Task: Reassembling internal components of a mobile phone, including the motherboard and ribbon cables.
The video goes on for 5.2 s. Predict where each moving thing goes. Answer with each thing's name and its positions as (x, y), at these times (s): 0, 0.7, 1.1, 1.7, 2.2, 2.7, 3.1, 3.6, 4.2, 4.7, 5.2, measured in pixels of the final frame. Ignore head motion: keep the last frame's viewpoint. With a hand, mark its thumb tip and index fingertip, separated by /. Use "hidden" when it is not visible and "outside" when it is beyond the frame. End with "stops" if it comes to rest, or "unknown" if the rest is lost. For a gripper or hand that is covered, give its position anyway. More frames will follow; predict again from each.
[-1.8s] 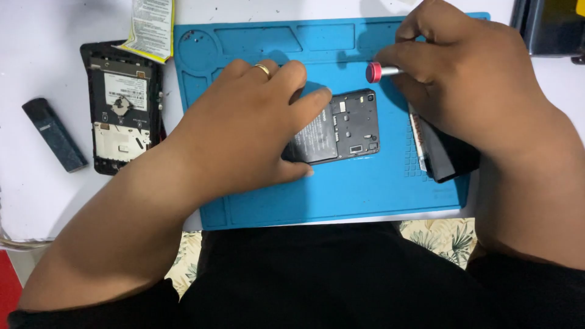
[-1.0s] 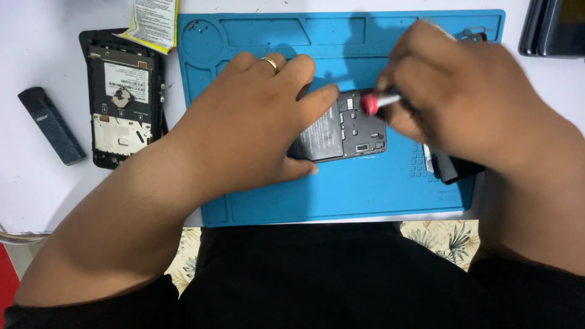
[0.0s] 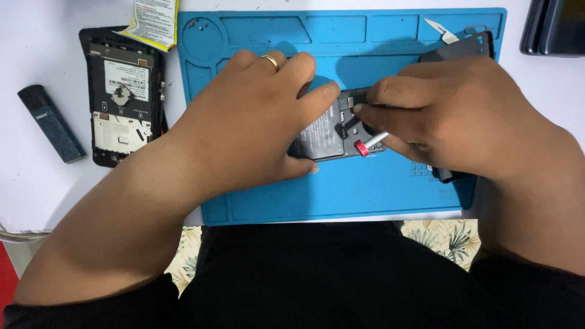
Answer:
red-capped precision screwdriver: (379, 138) (440, 72) (412, 86) (392, 103) (387, 107) (461, 28) (410, 75) (385, 35) stops
black Lenovo phone: (320, 128) (320, 128) (320, 128) (320, 128) (320, 128) (319, 127) (313, 131) (324, 50) (289, 16) (334, 52) (347, 83)
black back cover with ring holder: (459, 55) (459, 55) (459, 55) (459, 55) (459, 55) (459, 55) (459, 55) (461, 112) (474, 116) (434, 117) (434, 128)
left hand: (308, 166)/(321, 95) (308, 165)/(321, 93) (309, 167)/(324, 91) (308, 166)/(320, 96) (308, 166)/(317, 97) (309, 168)/(303, 106) (320, 153)/(295, 117) (320, 43)/(315, 25) outside (321, 54)/(332, 17) (339, 83)/(357, 49)
right hand: (382, 120)/(370, 112) (410, 84)/(412, 64) (394, 98)/(418, 41) (388, 122)/(381, 73) (374, 124)/(373, 78) (411, 44)/(455, 38) (384, 74)/(381, 44) (441, 102)/(498, 26) (480, 60)/(487, 21) (523, 132)/(502, 66) (529, 77)/(508, 84)

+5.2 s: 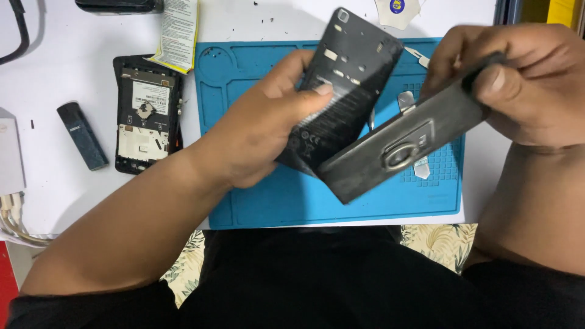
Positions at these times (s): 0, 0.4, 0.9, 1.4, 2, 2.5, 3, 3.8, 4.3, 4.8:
black Lenovo phone: (336, 96) (345, 108) (352, 102) (352, 108) (367, 129) (373, 118) (354, 118) (322, 80) (349, 83) (371, 92)
black back cover with ring holder: (411, 133) (371, 141) (364, 140) (370, 151) (365, 132) (371, 120) (351, 119) (323, 81) (345, 90) (378, 108)
left hand: (329, 94)/(344, 69) (325, 73)/(401, 101) (361, 132)/(375, 107) (359, 116)/(373, 105) (355, 163)/(372, 104) (356, 168)/(377, 79) (329, 88)/(353, 104) (248, 27)/(299, 24) (323, 86)/(331, 57) (332, 122)/(348, 97)
right hand: (477, 87)/(467, 95) (404, 88)/(397, 64) (389, 84)/(380, 64) (398, 91)/(387, 68) (383, 63)/(390, 39) (412, 58)/(405, 66) (399, 68)/(386, 92) (362, 106)/(366, 131) (382, 106)/(386, 86) (398, 119)/(401, 85)

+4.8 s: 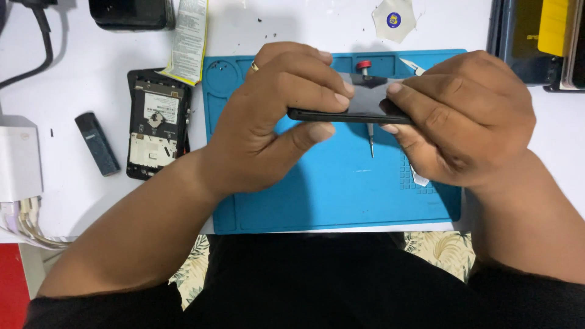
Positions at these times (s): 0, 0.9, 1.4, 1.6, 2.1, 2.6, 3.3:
black Lenovo phone: (364, 102) (360, 103) (365, 74) (362, 51) (363, 93) (379, 95) (379, 89)
black back cover with ring holder: (361, 118) (359, 122) (364, 83) (364, 58) hidden hidden hidden
left hand: (326, 130)/(341, 108) (316, 127)/(293, 103) (295, 82)/(278, 63) (287, 58)/(285, 52) (343, 117)/(357, 114) (346, 132)/(361, 125) (331, 127)/(341, 118)
right hand: (391, 127)/(393, 96) (418, 146)/(431, 106) (463, 95)/(449, 62) (430, 92)/(436, 72) (402, 146)/(397, 119) (390, 128)/(389, 111) (444, 91)/(445, 59)

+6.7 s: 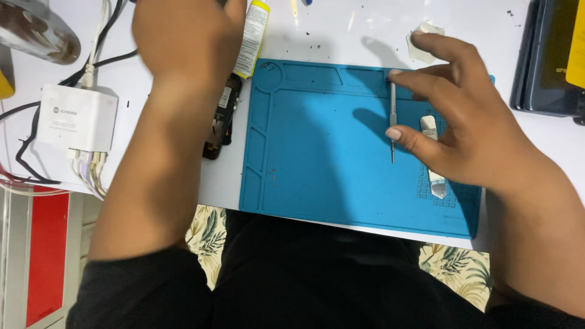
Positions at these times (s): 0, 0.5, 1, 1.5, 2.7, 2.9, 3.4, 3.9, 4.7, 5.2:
phone display frame with white label: (222, 110) (215, 107) (209, 105) (207, 115) (351, 131) (353, 131) (347, 128) (355, 116) (388, 79) (361, 45)
black phone rear housing: (229, 133) (221, 73) (218, 73) (221, 83) (361, 107) (361, 105) (361, 103) (350, 114) (331, 133) (331, 133)
small grey metal piece: hidden hidden hidden hidden hidden hidden hidden (353, 120) (391, 97) (423, 92)
left hand: outside/(213, 6) (236, 117)/(187, 79) (228, 115)/(176, 84) (227, 128)/(172, 100) (361, 161)/(326, 109) (357, 159)/(333, 111) (356, 153)/(337, 98) (368, 146)/(341, 101) (371, 87)/(383, 70) (332, 55)/(337, 33)
right hand: (394, 133)/(395, 75) (443, 78)/(480, 24) (439, 79)/(475, 26) (433, 79)/(465, 26) (410, 97)/(428, 46) (402, 102)/(414, 53) (383, 109)/(387, 77) (386, 110)/(379, 81) (395, 104)/(398, 87) (425, 94)/(434, 86)

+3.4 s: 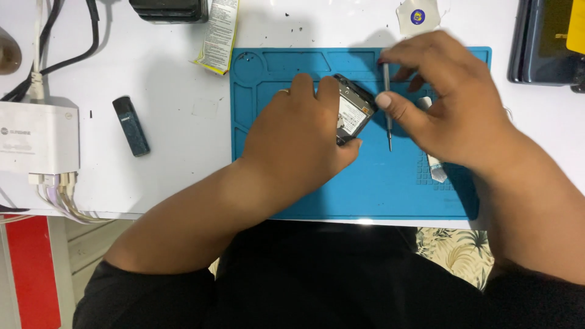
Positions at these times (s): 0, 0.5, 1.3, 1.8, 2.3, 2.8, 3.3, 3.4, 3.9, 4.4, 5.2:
phone display frame with white label: (346, 121) (355, 108) (383, 79) (348, 34) (325, 21) (307, 12) (304, 37) (302, 35) (298, 38) (300, 40) (334, 34)
black phone rear housing: (356, 90) (348, 103) (330, 129) stops
phone motherboard with antenna wire: hidden hidden hidden (341, 111) (341, 111) (341, 111) (344, 108) (345, 104) (361, 94) (378, 85) (443, 37)
small grey metal piece: hidden (350, 110) (392, 80) (425, 72) hidden hidden hidden hidden hidden hidden (415, 90)
left hand: (355, 144)/(330, 87) (369, 138)/(337, 92) (370, 74)/(380, 51) (322, 39)/(325, 12) (300, 23)/outside (282, 12)/outside (282, 30)/(271, 20) (279, 25)/(263, 20) (257, 14)/(255, 6) (256, 12)/(262, 9) (320, 46)/(307, 27)
right hand: (382, 96)/(385, 60) (385, 96)/(375, 64) (396, 89)/(399, 71) (427, 75)/(437, 66) (414, 103)/(407, 84) (347, 143)/(362, 79) (346, 140)/(357, 85) (348, 130)/(358, 87) (379, 102)/(379, 76) (403, 86)/(401, 67) (477, 44)/(473, 10)

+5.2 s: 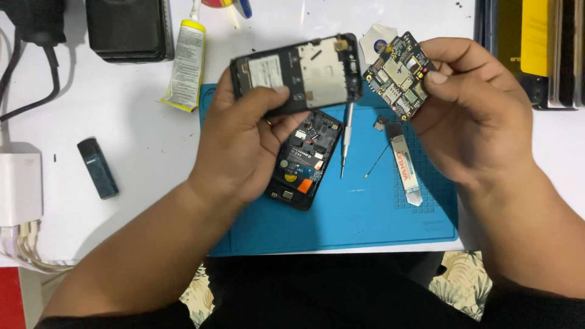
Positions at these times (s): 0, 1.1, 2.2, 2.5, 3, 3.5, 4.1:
phone display frame with white label: (294, 77) (345, 116) (343, 142) (341, 147) (336, 147) stops
phone motherboard with antenna wire: (400, 75) (427, 67) (423, 74) (419, 83) (494, 104) (506, 126) (488, 128)
left hand: (281, 89)/(268, 69) (327, 130)/(339, 100) (325, 121)/(352, 112) (322, 120)/(343, 130) (321, 114)/(336, 121) (321, 110)/(332, 117) (319, 111)/(336, 123)
right hand: (432, 83)/(425, 51) (455, 73)/(437, 47) (453, 73)/(442, 45) (446, 78)/(435, 51) (479, 83)/(466, 78) (484, 98)/(491, 113) (469, 101)/(471, 112)

